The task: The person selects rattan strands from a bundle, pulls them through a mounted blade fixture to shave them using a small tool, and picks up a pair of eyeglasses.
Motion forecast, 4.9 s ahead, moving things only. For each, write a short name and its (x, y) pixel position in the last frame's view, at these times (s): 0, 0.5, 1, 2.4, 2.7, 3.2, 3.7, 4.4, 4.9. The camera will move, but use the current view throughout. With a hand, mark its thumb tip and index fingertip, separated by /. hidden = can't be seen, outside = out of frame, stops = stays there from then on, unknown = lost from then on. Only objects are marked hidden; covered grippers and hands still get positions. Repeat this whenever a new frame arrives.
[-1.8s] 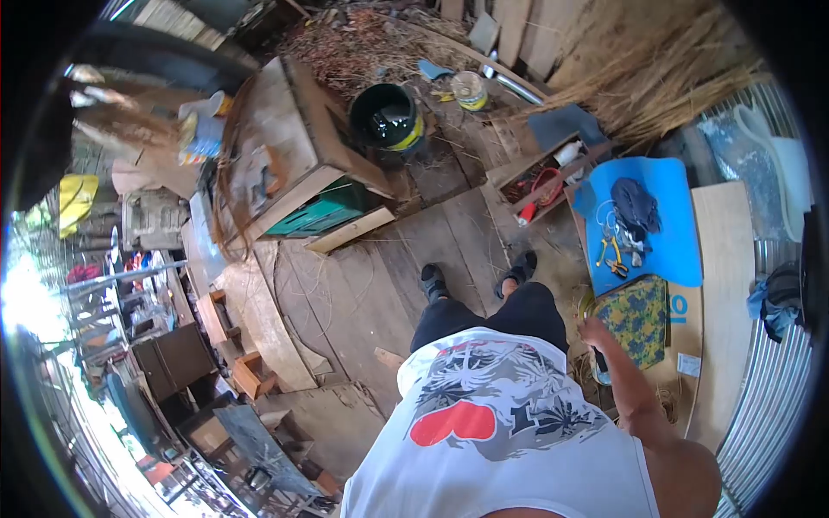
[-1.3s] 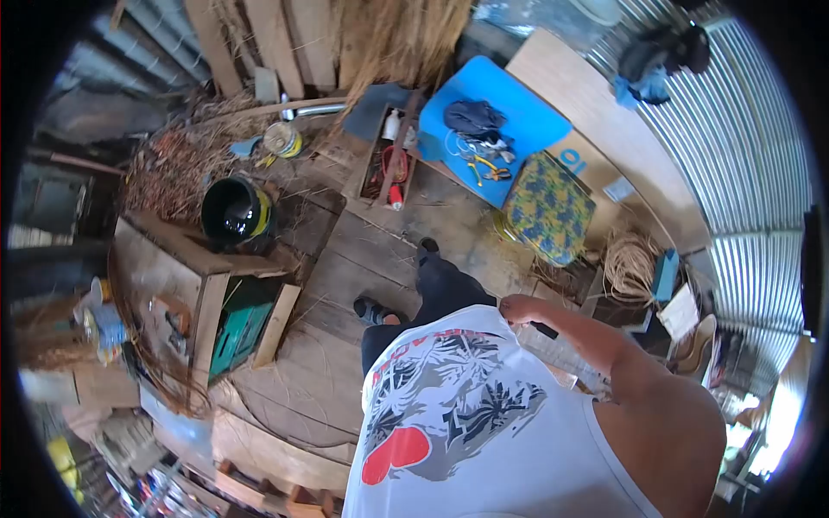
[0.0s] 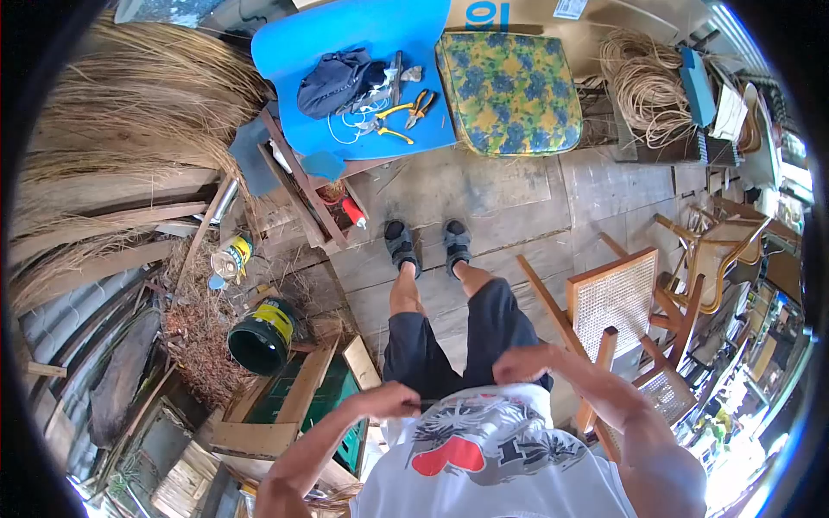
dark-framed eyeglasses: hidden hidden hidden hidden hidden hidden (432, 194) (379, 171) (350, 142)
black-handled pointed tool: hidden (475, 251) (447, 167) hidden hidden hidden hidden hidden (395, 159)
small steel knife: (421, 403) hidden hidden (353, 165) (356, 159) (379, 178) (395, 191) (377, 242) (364, 279)
left hand: (417, 407)/(413, 402) (426, 232)/(419, 233) (432, 175)/(431, 179) (352, 166)/(356, 161) (355, 160)/(360, 159) (392, 147)/(396, 149) (403, 189)/(402, 192) (395, 254)/(392, 254) (367, 280)/(367, 277)
right hand: (505, 386)/(505, 383) (464, 216)/(463, 226) (440, 173)/(447, 166) (464, 156)/(464, 146) (435, 121)/(435, 112) (432, 143)/(432, 135) (448, 189)/(453, 190) (400, 163)/(401, 164) (365, 138)/(374, 137)

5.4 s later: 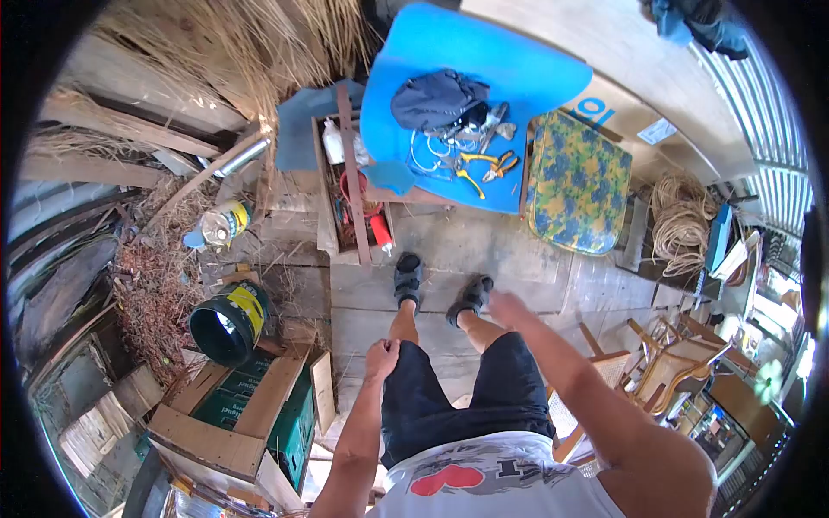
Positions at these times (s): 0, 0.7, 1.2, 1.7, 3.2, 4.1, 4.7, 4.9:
black-handled pointed tool: (513, 260) (567, 332) (521, 396) (454, 466) (364, 517) outside outside outside
small steel knife: (389, 379) (392, 457) (393, 480) (394, 497) outside outside stops
left hand: (395, 339)/(388, 343) (400, 452)/(403, 453) (443, 471)/(447, 467) (395, 494)/(400, 491) outside stops
right hand: (487, 303)/(493, 299) (544, 338)/(553, 332) (512, 413)/(520, 412) (437, 472)/(436, 459) outside/(363, 514) outside outside outside

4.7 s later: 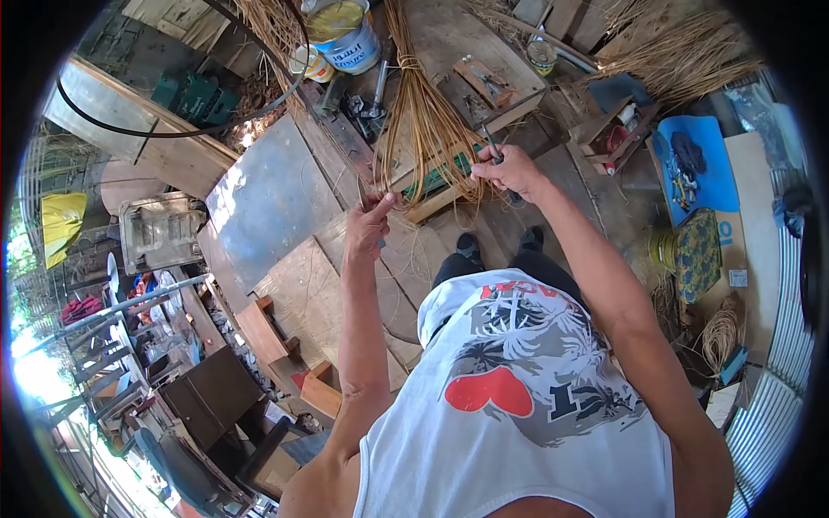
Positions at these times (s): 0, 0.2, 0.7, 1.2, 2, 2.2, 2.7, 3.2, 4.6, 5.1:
black-handled pointed tool: (496, 154) (494, 159) (489, 159) (490, 159) (458, 169) (455, 169) (477, 165) (485, 171) (474, 198) (491, 175)
small steel knife: (364, 198) (369, 197) (400, 187) (410, 187) (411, 190) (418, 190) (404, 195) (394, 196) hidden hidden
left hand: (392, 193)/(390, 199) (400, 196)/(391, 200) (428, 190)/(425, 199) (441, 189)/(441, 191) (435, 186)/(439, 190) (441, 188)/(443, 192) (429, 191)/(433, 193) (418, 198)/(420, 201) (443, 170)/(434, 170) (427, 158)/(438, 150)
right hand: (474, 169)/(477, 167) (470, 169)/(472, 171) (468, 169)/(470, 173) (470, 172)/(473, 169) (447, 175)/(452, 172) (443, 181)/(453, 180) (454, 176)/(461, 178) (464, 174)/(466, 175) (458, 199)/(455, 202) (472, 180)/(470, 179)

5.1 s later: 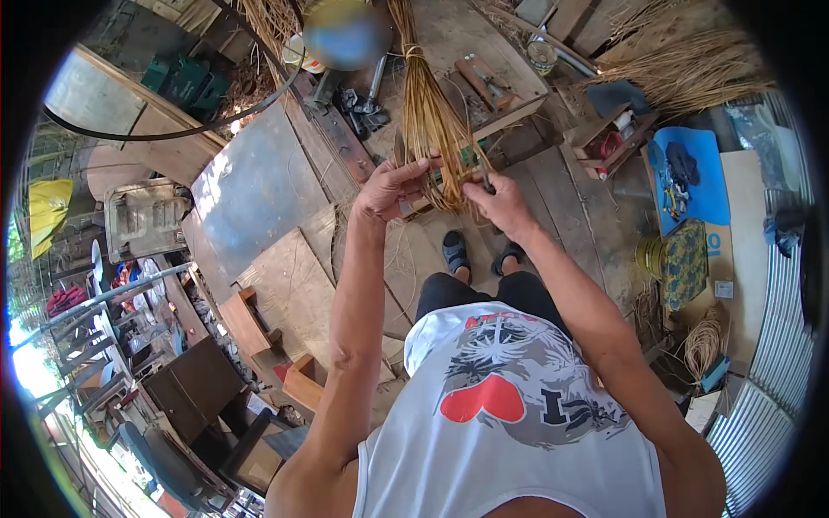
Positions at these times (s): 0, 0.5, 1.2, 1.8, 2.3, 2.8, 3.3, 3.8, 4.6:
black-handled pointed tool: (487, 183) (498, 183) (489, 188) (499, 189) (505, 186) (502, 188) (494, 190) (502, 192) (518, 198)
small steel knife: hidden hidden hidden hidden hidden (436, 192) (427, 185) (424, 189) (432, 164)
left hand: (423, 162)/(435, 154) (411, 175)/(416, 175) (447, 174)/(438, 176) (438, 177)/(437, 176) (436, 174)/(436, 173) (461, 180)/(459, 179) (451, 181)/(450, 181) (445, 185)/(446, 184) (458, 171)/(461, 174)
right hand: (468, 187)/(465, 185) (479, 188)/(475, 188) (470, 192)/(471, 196) (479, 186)/(481, 186) (486, 181)/(486, 181) (483, 183)/(483, 183) (473, 190)/(477, 190) (482, 187)/(481, 189) (497, 193)/(488, 187)

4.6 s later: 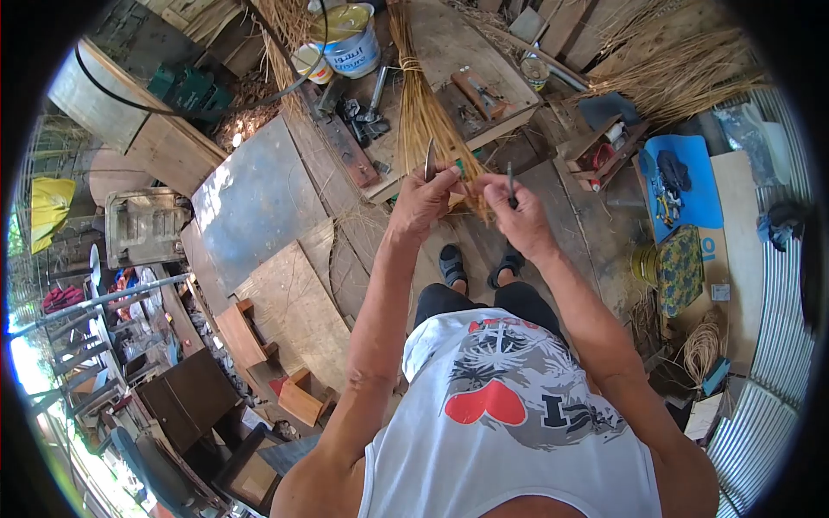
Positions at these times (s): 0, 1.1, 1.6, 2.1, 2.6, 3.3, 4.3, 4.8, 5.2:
black-handled pointed tool: (512, 193) hidden hidden (574, 328) (673, 300) (691, 310) (699, 292) (618, 316) (632, 354)
small steel knife: (430, 163) hidden (454, 212) (512, 340) (369, 336) (372, 314) (526, 279) (599, 260) (607, 210)
single long rattan strand: (474, 185) (546, 298) (570, 327) (544, 337) (543, 325) (565, 317) (579, 303) (624, 244) (619, 293)
left hand: (455, 169)/(458, 172) (474, 186)/(465, 193) (471, 221)/(468, 215) (524, 352)/(520, 345) (385, 343)/(373, 346) (384, 317)/(365, 325) (354, 331)/(349, 328) (604, 278)/(602, 274) (617, 230)/(615, 225)
right hand: (492, 188)/(483, 184) (620, 379)/(622, 386) (675, 431)/(681, 430) (570, 343)/(568, 335) (659, 313)/(661, 312) (678, 320)/(680, 319) (691, 288)/(694, 287) (621, 299)/(611, 294) (623, 354)/(618, 359)

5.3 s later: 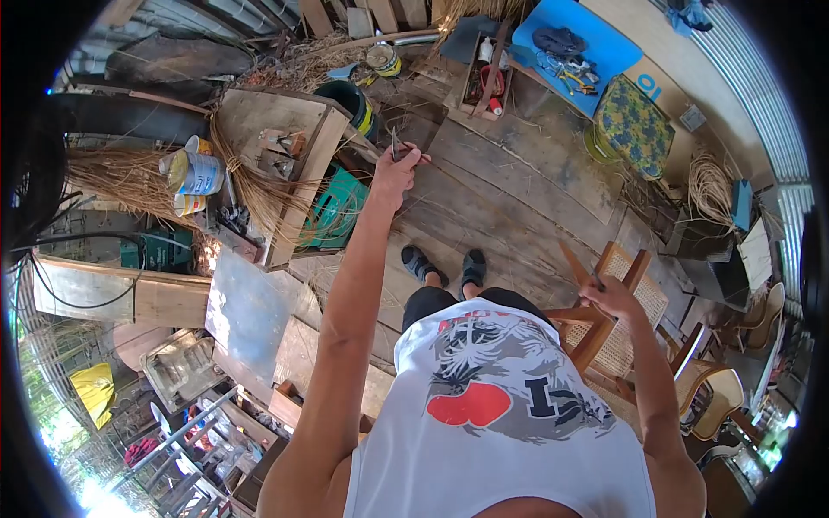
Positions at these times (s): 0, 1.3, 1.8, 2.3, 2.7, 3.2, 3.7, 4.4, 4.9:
black-handled pointed tool: (596, 282) (505, 248) (287, 164) (289, 175) (252, 224) (235, 211) (240, 212) (248, 204) (403, 115)
small steel knife: (395, 146) hidden (255, 172) (207, 166) (167, 180) (173, 201) (204, 224) (187, 207) (268, 153)
single long rattan strand: (499, 218) (338, 149) (271, 162) (250, 174) (209, 194) (200, 207) (203, 201) (224, 232) (260, 142)
left hand: (419, 150)/(416, 149) (137, 22)/(113, 26) (263, 163)/(273, 164) (217, 159)/(222, 162) (178, 173)/(185, 175) (181, 191)/(187, 191) (209, 216)/(215, 221) (194, 199)/(200, 197) (273, 148)/(274, 147)
right hand: (583, 290)/(585, 295) (488, 251)/(497, 260) (276, 174)/(283, 177) (278, 188)/(290, 188) (245, 224)/(249, 219) (240, 196)/(238, 195) (242, 217)/(247, 208) (252, 191)/(252, 182) (407, 109)/(403, 116)

